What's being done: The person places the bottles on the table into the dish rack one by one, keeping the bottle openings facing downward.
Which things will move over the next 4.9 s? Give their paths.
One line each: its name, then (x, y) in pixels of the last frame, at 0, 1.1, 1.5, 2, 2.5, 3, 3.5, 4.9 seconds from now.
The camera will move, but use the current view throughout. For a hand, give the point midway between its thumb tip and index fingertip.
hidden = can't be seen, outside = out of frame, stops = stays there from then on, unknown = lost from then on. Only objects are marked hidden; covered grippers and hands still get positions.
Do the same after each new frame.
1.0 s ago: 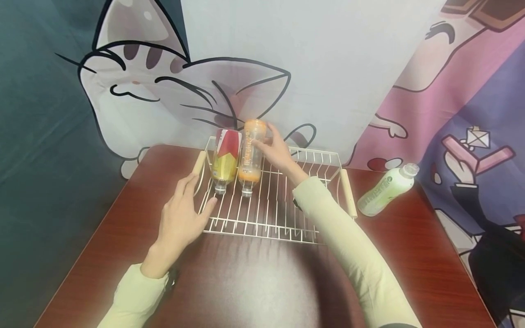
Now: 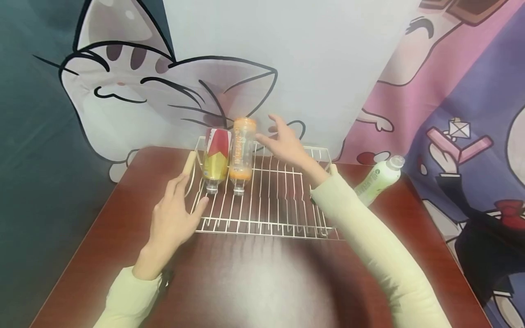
right hand: (262, 123) (349, 184) (353, 196) (388, 195) (390, 199) (379, 191) (371, 188) (375, 192)

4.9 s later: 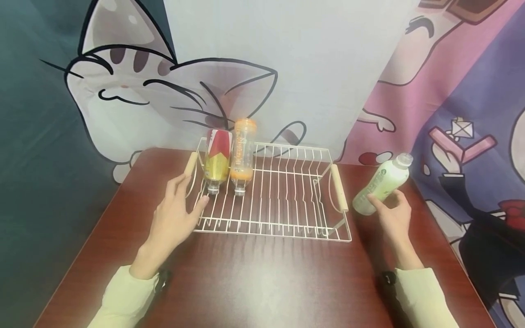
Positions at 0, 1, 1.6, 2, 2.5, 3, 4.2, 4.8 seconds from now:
green and white bottle: (381, 185) (350, 189) (304, 218) (292, 227) (292, 228) (286, 211) (284, 205) (286, 186)
left hand: (195, 185) (234, 206) (270, 232) (276, 235) (275, 235) (266, 224) (268, 225) (257, 209)
right hand: (376, 192) (359, 193) (318, 214) (301, 226) (300, 226) (333, 198) (307, 180) (304, 151)

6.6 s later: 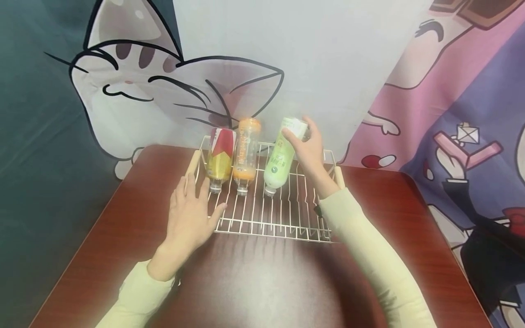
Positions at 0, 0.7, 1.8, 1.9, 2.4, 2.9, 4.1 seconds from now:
green and white bottle: (282, 156) (274, 159) stops
right hand: (294, 122) (283, 125) (283, 127) stops

